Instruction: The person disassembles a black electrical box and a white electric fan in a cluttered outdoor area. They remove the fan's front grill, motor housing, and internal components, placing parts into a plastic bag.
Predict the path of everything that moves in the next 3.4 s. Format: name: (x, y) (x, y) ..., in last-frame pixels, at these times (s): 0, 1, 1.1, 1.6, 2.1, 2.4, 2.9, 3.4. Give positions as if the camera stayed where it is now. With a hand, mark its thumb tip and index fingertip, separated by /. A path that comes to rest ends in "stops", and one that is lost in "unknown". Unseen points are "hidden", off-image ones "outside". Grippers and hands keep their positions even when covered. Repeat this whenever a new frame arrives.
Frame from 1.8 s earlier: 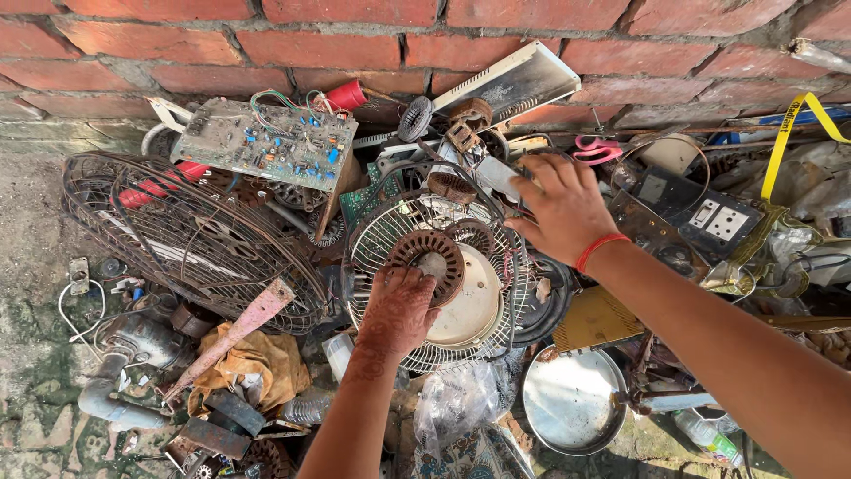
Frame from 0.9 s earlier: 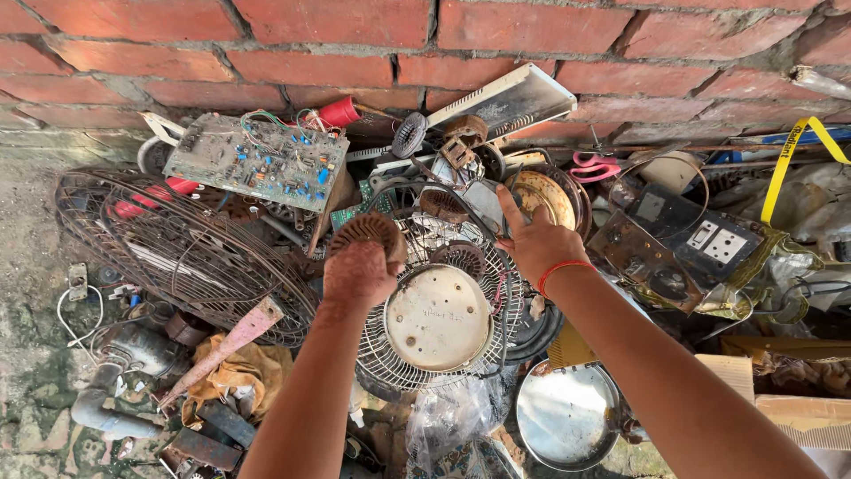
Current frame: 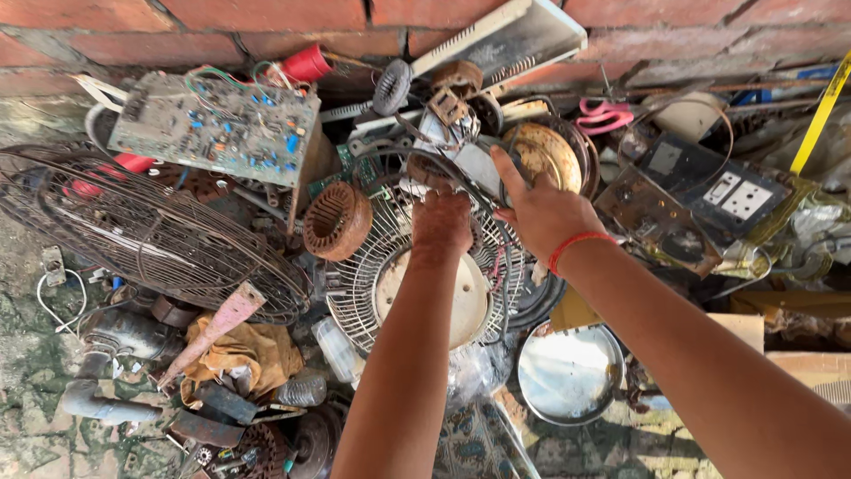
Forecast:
thin dark slotted stator ring: (472, 234) (428, 198) (403, 188) (374, 192) (362, 185) (359, 189) stops
left hand: (459, 226)/(457, 199) (417, 207)/(411, 179) (399, 195)/(387, 170) (373, 208)/(363, 170) (367, 204)/(355, 175) (362, 206)/(347, 178) (352, 192)/(330, 175) (355, 188)/(329, 169)

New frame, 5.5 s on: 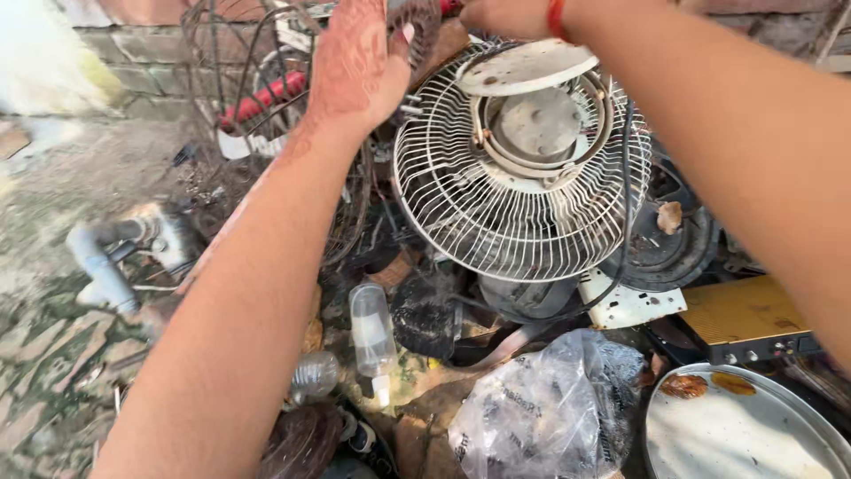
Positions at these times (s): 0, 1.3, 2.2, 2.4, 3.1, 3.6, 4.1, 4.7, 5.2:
thin dark slotted stator ring: (416, 33) (457, 239) (545, 125) (545, 146) (526, 148) (518, 140) (495, 134) (504, 132) (531, 156)
left hand: (409, 32)/outside (445, 251)/(436, 221) (479, 179)/(458, 153) (491, 173)/(476, 141) (533, 171)/(510, 141) (530, 162)/(508, 141) (507, 168)/(495, 141) (508, 162)/(491, 141) (533, 187)/(515, 151)
right hand: (465, 34)/(463, 4) (461, 252)/(458, 231) (537, 126)/(538, 83) (541, 152)/(530, 118) (544, 164)/(531, 130) (538, 155)/(521, 128) (517, 156)/(505, 129) (522, 153)/(509, 123) (542, 185)/(534, 156)

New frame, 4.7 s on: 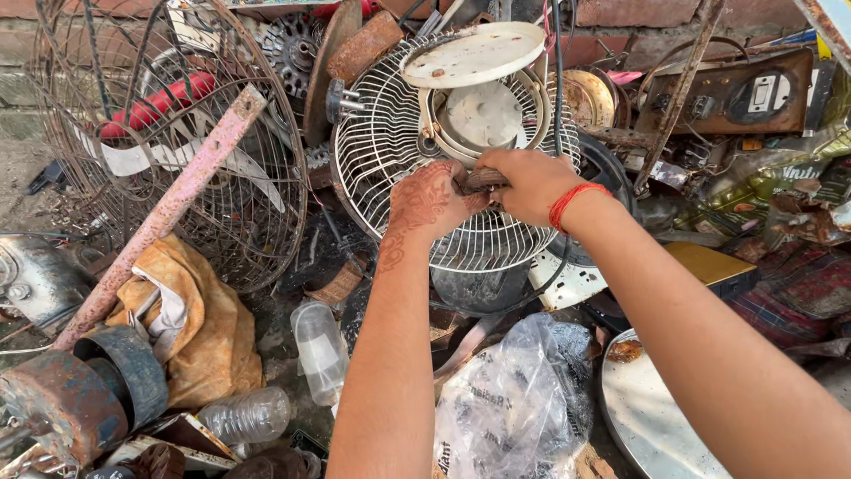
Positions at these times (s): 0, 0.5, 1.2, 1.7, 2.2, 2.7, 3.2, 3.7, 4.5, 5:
thin dark slotted stator ring: (480, 181) (509, 200) (505, 185) (507, 194) (554, 155) (489, 181) (526, 142) (519, 193) (504, 194) (505, 190)
left hand: (493, 208)/(466, 192) (518, 229)/(489, 199) (521, 209)/(502, 189) (509, 217)/(491, 194) (529, 170)/(523, 128) (483, 203)/(452, 167) (489, 160)/(454, 140) (434, 165)/(412, 150) (461, 167)/(444, 133) (467, 182)/(446, 158)
right hand: (503, 197)/(482, 172) (527, 225)/(510, 200) (532, 200)/(510, 181) (521, 213)/(514, 182) (553, 177)/(552, 157) (522, 198)/(526, 163) (550, 161)/(561, 122) (556, 207)/(546, 161) (530, 209)/(535, 159) (527, 210)/(530, 158)

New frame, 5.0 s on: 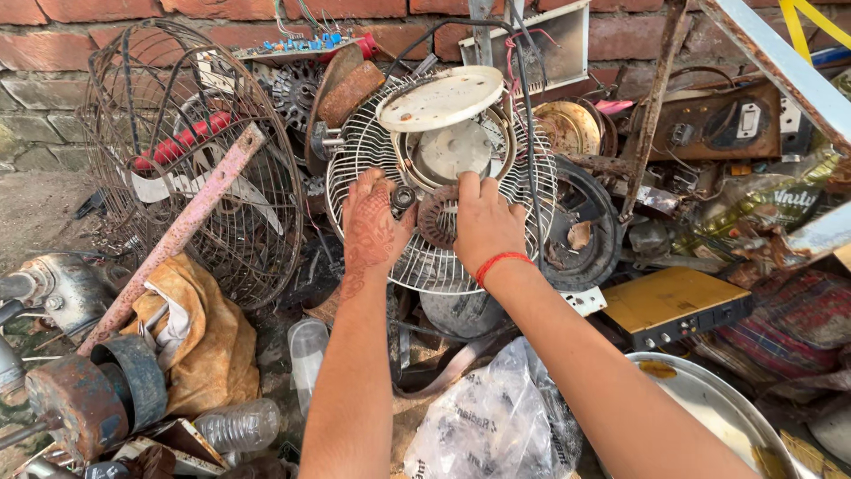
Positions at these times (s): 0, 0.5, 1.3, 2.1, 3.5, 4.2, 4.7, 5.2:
thin dark slotted stator ring: (445, 217) (450, 214) (475, 217) (459, 212) (445, 239) (397, 231) (398, 233) (438, 224)
small dark cylindrical metal part: (402, 200) (385, 249) (368, 317) (373, 283) (371, 320) (251, 439) outside outside
left hand: (416, 209)/(395, 188) (375, 227)/(359, 220) (392, 229)/(366, 207) (396, 241)/(364, 211) (403, 270)/(392, 241) outside (211, 331)/(215, 351) (390, 226)/(383, 218)
right hand: (467, 235)/(466, 189) (473, 237)/(475, 184) (455, 204)/(467, 213) (451, 200)/(456, 218) (432, 206)/(435, 237) (371, 239)/(400, 234) (377, 236)/(407, 258) (424, 199)/(426, 225)

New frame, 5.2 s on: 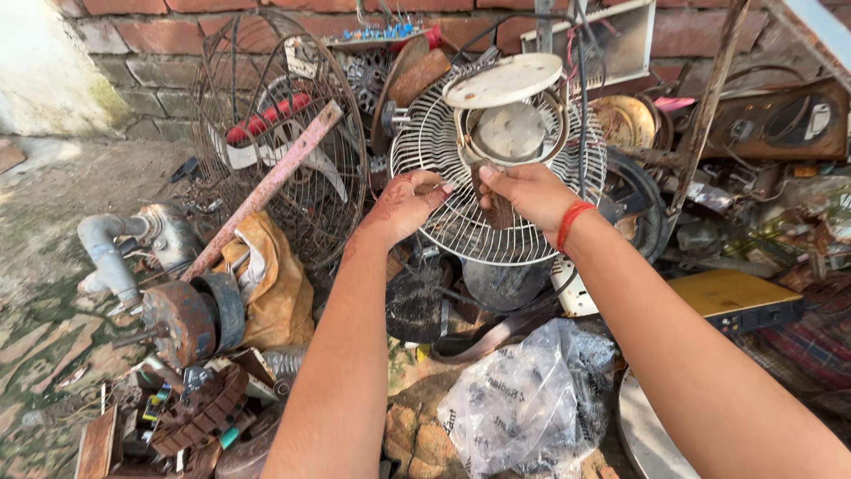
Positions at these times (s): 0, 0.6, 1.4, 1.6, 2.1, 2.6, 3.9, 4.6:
thin dark slotted stator ring: (492, 194) (507, 171) (501, 181) (500, 199) (505, 235) (481, 218) (505, 181) (484, 187)
left hand: (448, 192)/(441, 185) (451, 183)/(445, 181) (448, 171)/(445, 178) (449, 174)/(444, 186) (450, 168)/(441, 191) (450, 167)/(443, 190) (457, 169)/(448, 199) (477, 146)/(474, 183)
right hand: (483, 170)/(481, 194) (507, 145)/(497, 170) (508, 186)/(503, 204) (489, 184)/(494, 208) (494, 214)/(504, 241) (484, 215)/(489, 230) (501, 165)/(502, 188) (485, 196)/(497, 199)

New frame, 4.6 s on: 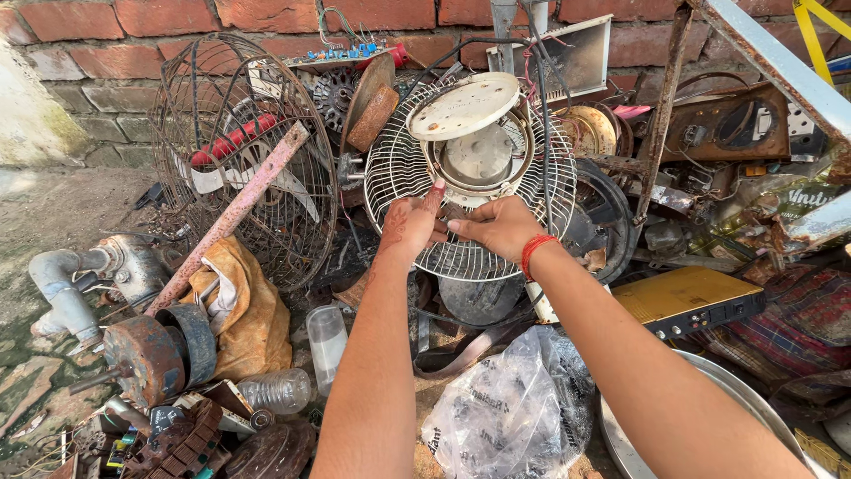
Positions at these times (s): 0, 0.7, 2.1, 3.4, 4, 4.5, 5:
thin dark slotted stator ring: (452, 220) (452, 241) (464, 240) (455, 222) (457, 220) (445, 220) (379, 283)
left hand: (441, 181)/(442, 216) (440, 221)/(428, 228) (461, 238)/(443, 216) (447, 211)/(434, 190) (450, 207)/(434, 191) (440, 206)/(427, 195) (367, 279)/(352, 263)
right hand: (453, 229)/(465, 230) (490, 221)/(489, 211) (474, 247)/(491, 231) (482, 260)/(484, 219) (480, 244)/(487, 213) (471, 235)/(475, 209) (427, 277)/(426, 265)

